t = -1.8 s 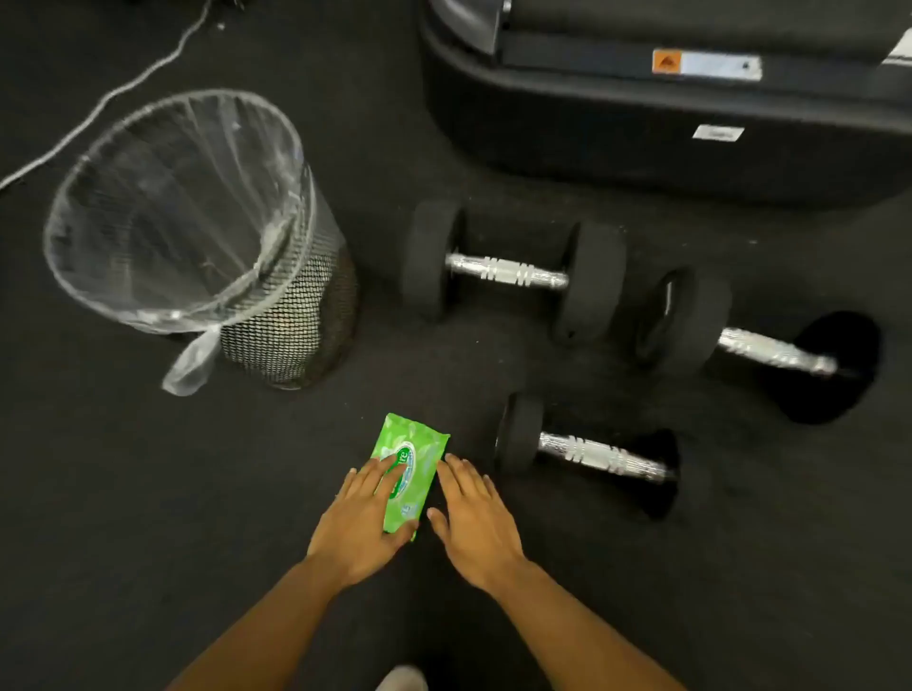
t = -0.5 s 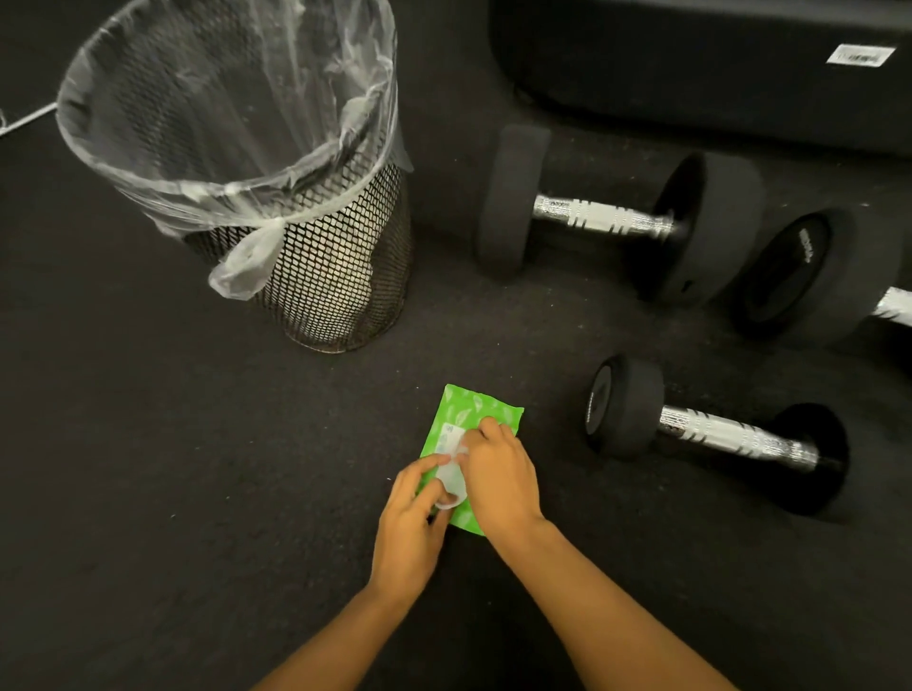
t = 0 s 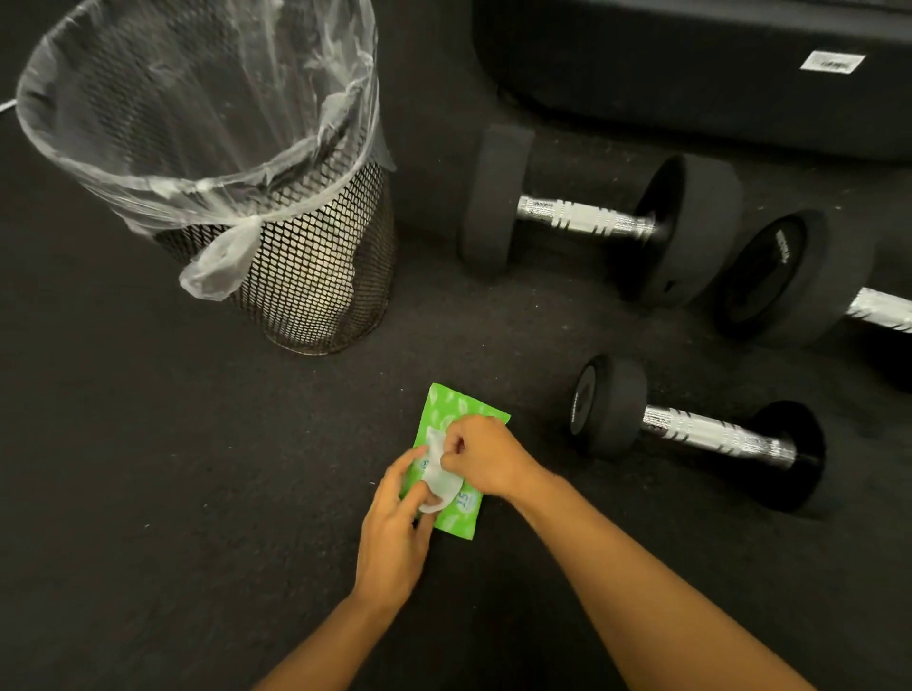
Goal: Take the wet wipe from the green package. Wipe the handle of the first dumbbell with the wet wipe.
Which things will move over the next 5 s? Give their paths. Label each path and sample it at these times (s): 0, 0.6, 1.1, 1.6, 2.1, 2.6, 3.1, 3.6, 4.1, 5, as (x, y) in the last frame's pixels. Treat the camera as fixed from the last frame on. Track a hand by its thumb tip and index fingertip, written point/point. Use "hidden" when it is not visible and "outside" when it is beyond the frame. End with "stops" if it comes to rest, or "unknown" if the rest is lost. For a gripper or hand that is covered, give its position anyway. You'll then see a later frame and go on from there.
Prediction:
green wet wipe package: (455, 459) (454, 464) (466, 457) (488, 321) stops
white wet wipe: (440, 459) (449, 445) (509, 370) (562, 166) (535, 199) (534, 204) (530, 203) (527, 201) (524, 206) (522, 212)
left hand: (438, 510)/(444, 499) (440, 523)/(439, 506) (480, 462)/(468, 388) (539, 173)/(539, 135) (527, 210)/(542, 131) stops
right hand: (441, 457)/(447, 458) (451, 431)/(458, 436) (512, 364)/(496, 365) (571, 169)/(555, 158) (538, 198)/(525, 203) (542, 198)/(527, 202) (539, 206)/(523, 198) (536, 204)/(521, 201) (537, 224)/(525, 197) (537, 249)/(525, 207)

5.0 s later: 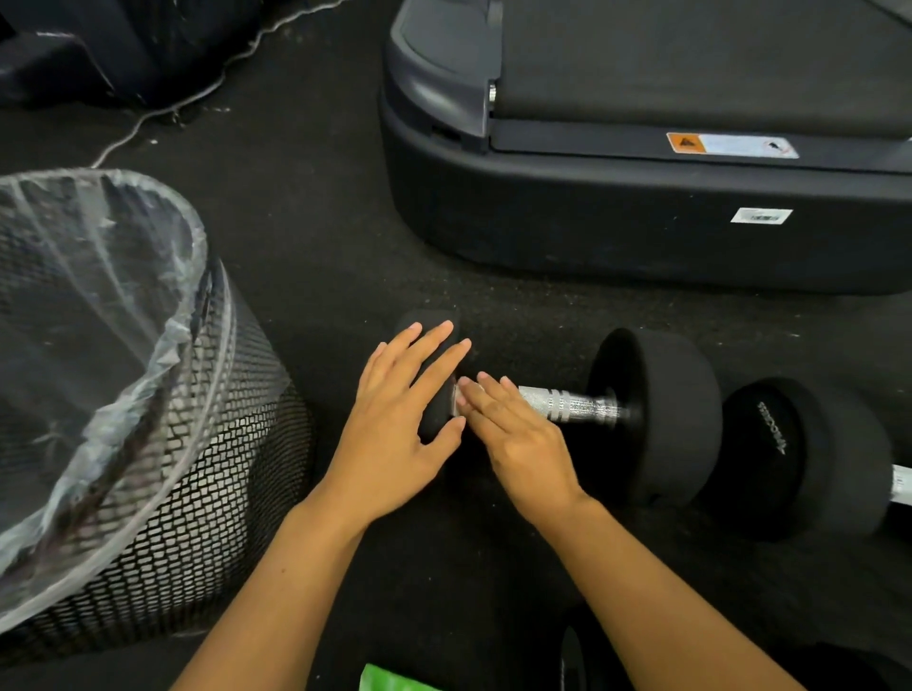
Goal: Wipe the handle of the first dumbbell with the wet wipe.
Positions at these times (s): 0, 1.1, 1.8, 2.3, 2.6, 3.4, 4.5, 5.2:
white wet wipe: (460, 398) (478, 387) (464, 384) (465, 387) (463, 390) (487, 397) (482, 395) (488, 404)
right hand: (485, 438)/(463, 395) (484, 384)/(469, 383) (479, 400)/(458, 376) (482, 397)/(462, 360) (486, 432)/(472, 384) (505, 421)/(491, 385) (500, 404)/(474, 374) (522, 416)/(487, 369)

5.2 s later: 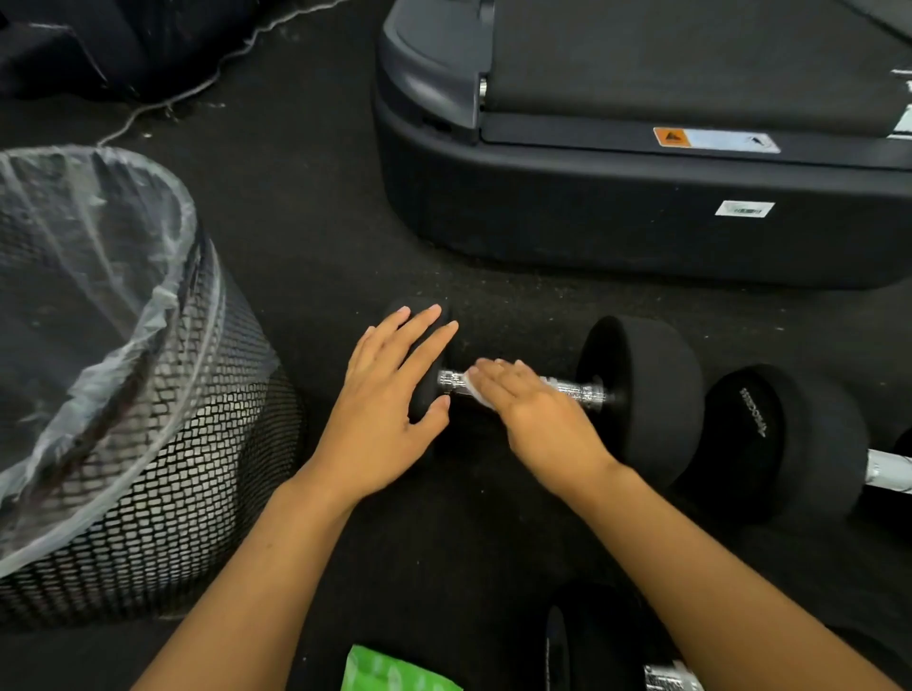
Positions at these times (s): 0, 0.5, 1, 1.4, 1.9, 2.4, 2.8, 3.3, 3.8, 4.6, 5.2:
white wet wipe: (476, 388) (504, 387) (502, 372) (518, 387) (518, 391) (542, 387) (530, 377) (551, 382) (558, 372) (551, 388) (560, 382)
left hand: (451, 393)/(452, 317) (486, 395)/(489, 334) (482, 427)/(493, 391) (491, 410)/(516, 363) (493, 419)/(516, 366) (513, 404)/(538, 365) (506, 403)/(522, 366) (522, 394)/(549, 364) (544, 382)/(558, 364) (534, 400)/(548, 372) (539, 392)/(560, 361)
right hand: (510, 399)/(475, 353) (516, 387)/(507, 370) (633, 349)/(636, 298) (633, 352)/(641, 318) (636, 353)/(643, 318) stops

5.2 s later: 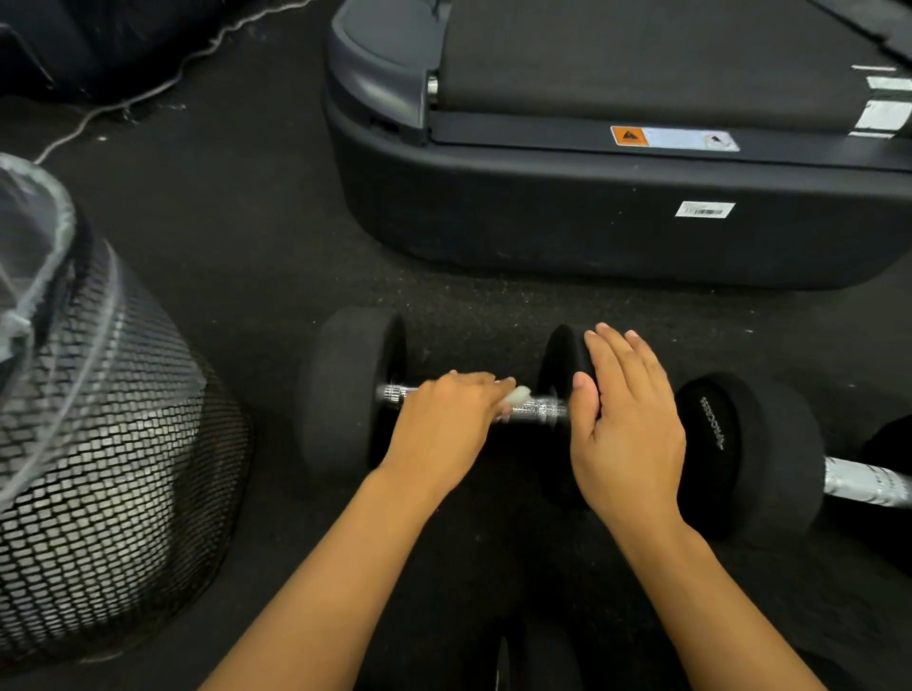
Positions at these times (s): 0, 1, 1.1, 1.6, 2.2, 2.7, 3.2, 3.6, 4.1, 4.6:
white wet wipe: (514, 396) (500, 405) (497, 386) (495, 403) (487, 377) (520, 410) (500, 408) (515, 397) (504, 401) (519, 404)
left hand: (494, 407)/(514, 374) (466, 414)/(492, 381) (465, 397)/(485, 372) (469, 422)/(487, 387) (471, 392)/(473, 383) (495, 419)/(507, 391) (475, 413)/(488, 386) (492, 406)/(507, 388) (477, 416)/(495, 382) (492, 416)/(516, 384)

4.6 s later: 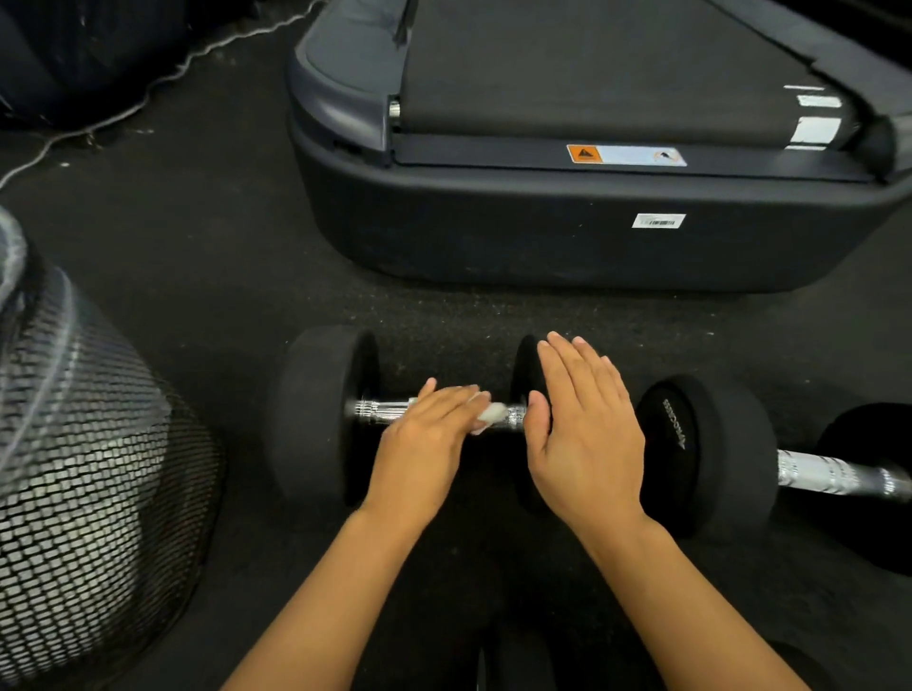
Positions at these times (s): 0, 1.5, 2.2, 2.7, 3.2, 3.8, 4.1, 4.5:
white wet wipe: (490, 413) (513, 395) (519, 403) (510, 434) (520, 425) (518, 391) (502, 435) (521, 431)
left hand: (465, 426)/(486, 394) (510, 387)/(510, 397) (512, 397)/(512, 407) (489, 432)/(503, 404) (494, 420)/(513, 399) (514, 377)/(513, 387) (484, 433)/(494, 404) (496, 425)/(511, 399)

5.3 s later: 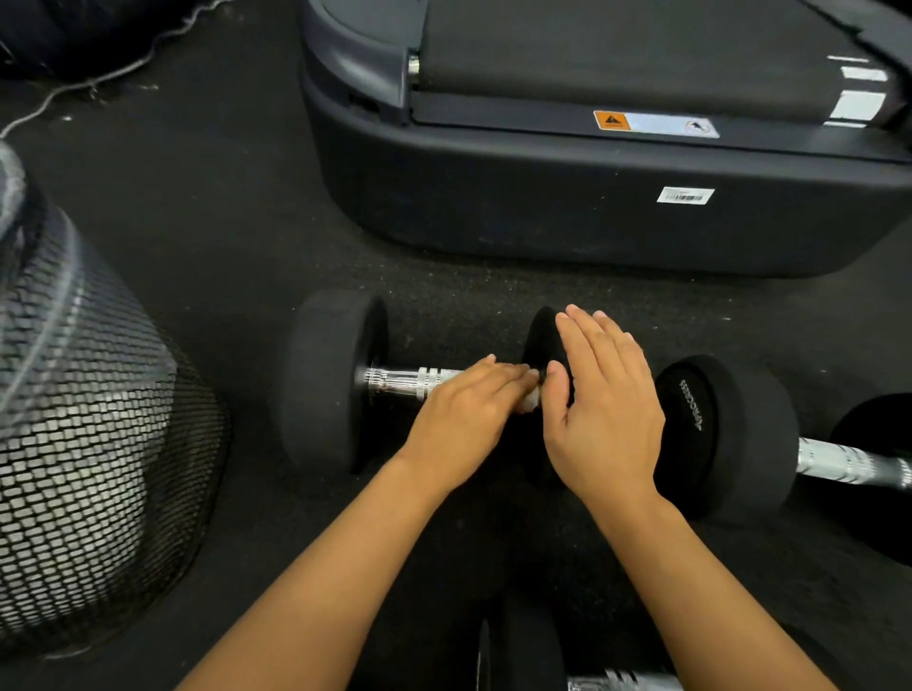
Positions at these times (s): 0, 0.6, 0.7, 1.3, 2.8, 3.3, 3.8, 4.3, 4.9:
white wet wipe: (529, 398) (527, 392) (524, 386) (519, 399) (528, 400) (507, 396) (481, 394) (455, 375) (396, 394)
left hand: (507, 403)/(525, 371) (522, 389)/(538, 369) (518, 378)/(528, 357) (500, 402)/(515, 374) (517, 407)/(529, 377) (498, 408)/(511, 374) (468, 410)/(481, 368) (401, 428)/(385, 335) (368, 411)/(348, 319)
right hand: (559, 358)/(569, 313) (560, 359)/(567, 313) (560, 360)/(569, 314) (560, 357)/(569, 312) (560, 360)/(569, 313) (557, 360)/(565, 317) (537, 396)/(542, 342) (469, 381)/(450, 338) (427, 436)/(401, 382)

